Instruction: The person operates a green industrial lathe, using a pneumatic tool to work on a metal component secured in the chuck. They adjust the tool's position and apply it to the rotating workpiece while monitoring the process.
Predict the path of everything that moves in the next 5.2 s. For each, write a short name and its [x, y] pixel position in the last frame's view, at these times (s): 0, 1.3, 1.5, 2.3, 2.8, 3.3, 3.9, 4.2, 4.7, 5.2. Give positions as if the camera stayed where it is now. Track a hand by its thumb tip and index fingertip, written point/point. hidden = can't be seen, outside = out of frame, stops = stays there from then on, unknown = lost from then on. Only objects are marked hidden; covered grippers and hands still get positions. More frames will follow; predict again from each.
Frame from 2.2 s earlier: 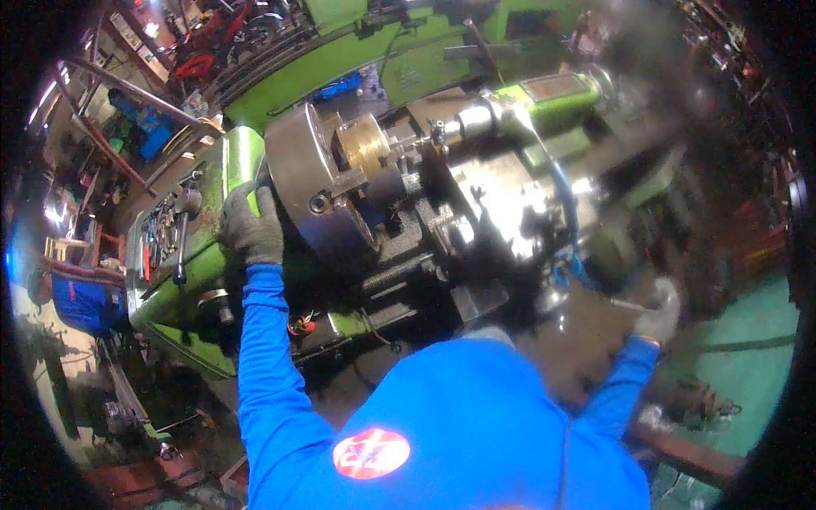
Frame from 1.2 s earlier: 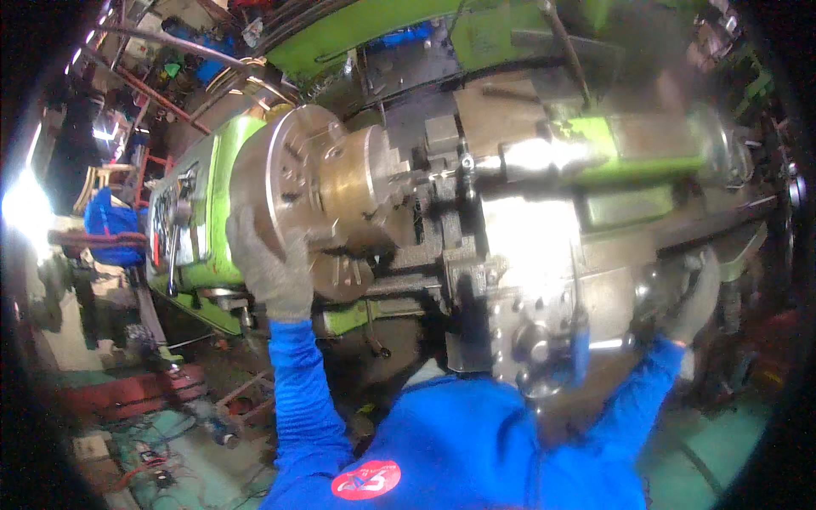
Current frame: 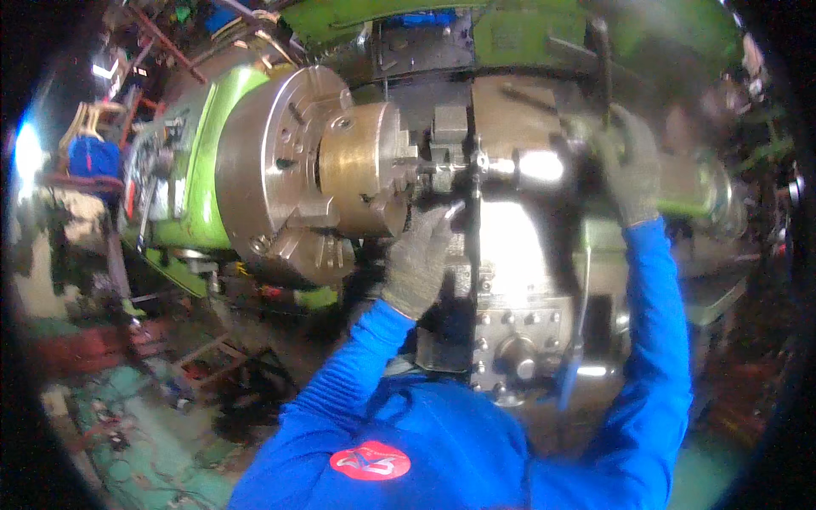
steel two-handled die wrench: [478, 166] [530, 170] [529, 171] [529, 170] [528, 169] [530, 168] [525, 166] [521, 166] [527, 166] [531, 168]
left hand: [447, 233]/[446, 213] [489, 177]/[495, 181] [486, 175]/[493, 179] [485, 177]/[493, 181] [485, 197]/[495, 201] [481, 188]/[491, 192] [480, 174]/[490, 177] [475, 165]/[483, 169] [489, 169]/[494, 166] [503, 190]/[499, 171]
right hand: [597, 138]/[608, 111] [600, 152]/[602, 136] [600, 152]/[601, 136] [603, 154]/[605, 137] stops

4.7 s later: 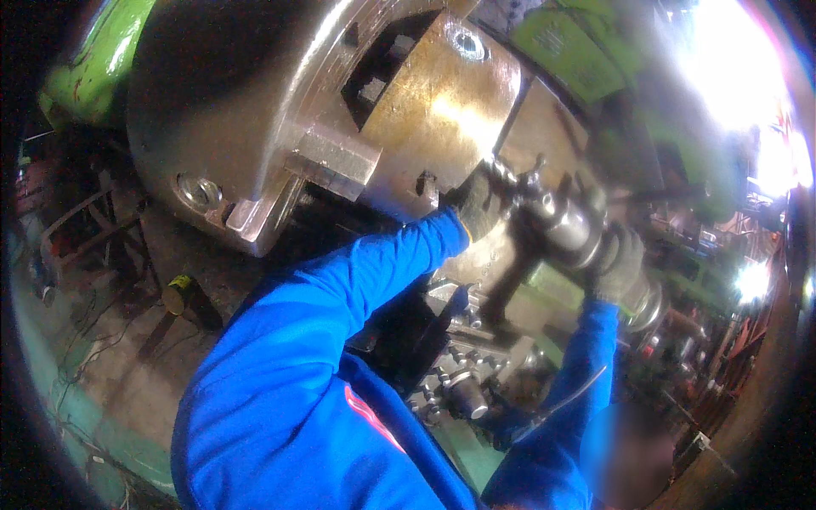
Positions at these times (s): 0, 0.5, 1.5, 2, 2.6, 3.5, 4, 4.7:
left hand: [494, 162]/[503, 166] [491, 190]/[499, 170] [516, 203]/[530, 190] [517, 205]/[532, 195] [508, 224]/[515, 202] [487, 211]/[473, 208] [460, 226]/[463, 225] [493, 172]/[495, 176]

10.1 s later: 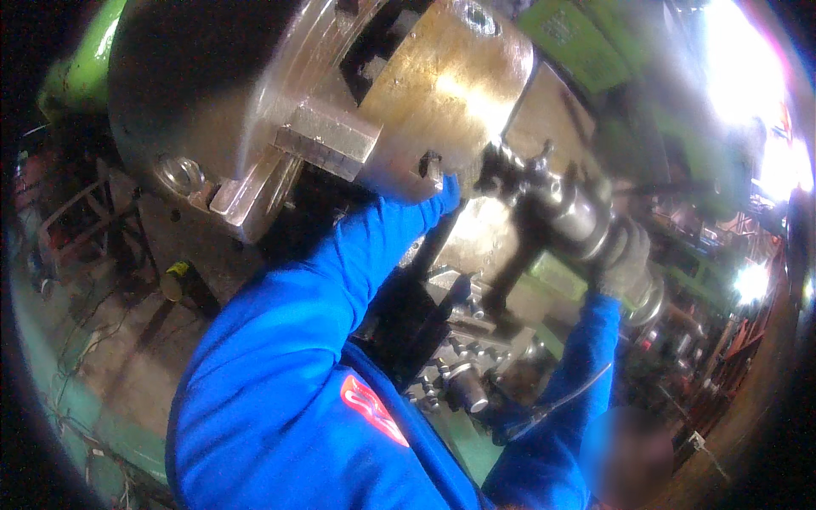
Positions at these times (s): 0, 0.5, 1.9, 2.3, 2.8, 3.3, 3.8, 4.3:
left hand: [493, 145]/[496, 153] [506, 159]/[508, 165] [505, 152]/[517, 156] [495, 147]/[506, 153] [506, 140]/[517, 146] [500, 138]/[511, 146] [513, 130]/[523, 140] [496, 138]/[505, 149]

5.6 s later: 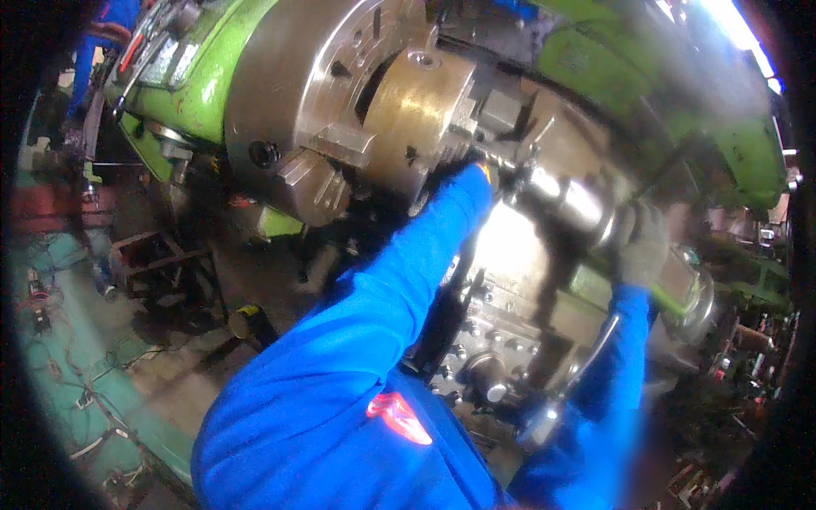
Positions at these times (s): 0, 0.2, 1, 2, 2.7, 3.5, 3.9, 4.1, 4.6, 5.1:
left hand: [521, 139]/[526, 146] [511, 136]/[514, 144] [406, 228]/[406, 225] [358, 309]/[368, 301] [327, 313]/[324, 307] [250, 62]/[260, 25] [253, 67]/[250, 57] [254, 67]/[249, 64] stops
right hand: [630, 210]/[637, 202] [626, 209]/[635, 203] [695, 209]/[706, 181] [365, 301]/[384, 283] [357, 282]/[354, 267] [453, 209]/[468, 209] [508, 207]/[517, 222] [512, 213]/[521, 219] [525, 215]/[534, 225] [524, 210]/[532, 212]

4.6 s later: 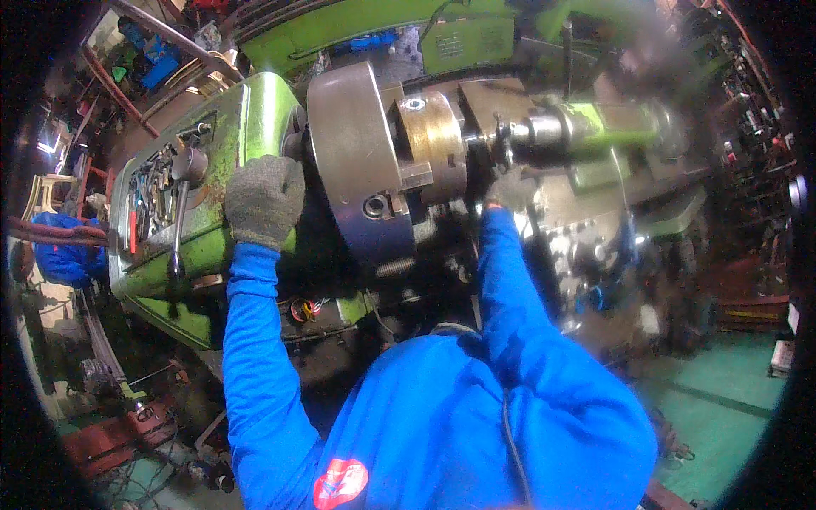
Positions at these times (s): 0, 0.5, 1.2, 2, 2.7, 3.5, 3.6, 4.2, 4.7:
steel two-handled die wrench: [502, 135] [499, 135] [504, 131] [508, 134] [508, 133] [506, 147] [508, 136] [485, 137] [502, 136]
left hand: [297, 169]/[287, 172] [294, 171]/[284, 175] [294, 164]/[283, 173] [304, 167]/[291, 177] [300, 162]/[291, 171] [308, 161]/[305, 161] [305, 161]/[301, 162] [283, 170]/[270, 184] [279, 171]/[271, 176]
right hand: [518, 161]/[526, 164] [512, 162]/[517, 160] [544, 146]/[530, 150] [561, 142]/[561, 141] [534, 150]/[524, 158] [509, 172]/[527, 170] [513, 173]/[530, 166] [509, 154]/[493, 152] [534, 161]/[518, 161]

